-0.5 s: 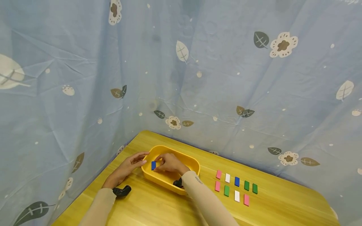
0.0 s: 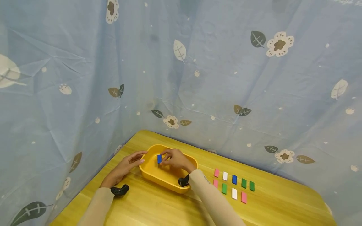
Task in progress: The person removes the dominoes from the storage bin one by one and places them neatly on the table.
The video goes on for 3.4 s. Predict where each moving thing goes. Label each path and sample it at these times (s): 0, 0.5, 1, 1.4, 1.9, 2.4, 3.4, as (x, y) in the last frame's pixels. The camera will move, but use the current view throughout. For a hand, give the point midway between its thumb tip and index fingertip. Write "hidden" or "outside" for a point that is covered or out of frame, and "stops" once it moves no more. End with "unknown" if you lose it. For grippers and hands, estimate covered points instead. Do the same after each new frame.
blue domino: (159, 159) (175, 154) (195, 157) (214, 162) (233, 174) (247, 186) (256, 200)
right hand: (158, 160) (174, 155) (194, 158) (213, 163) (233, 175) (247, 187) (255, 200)

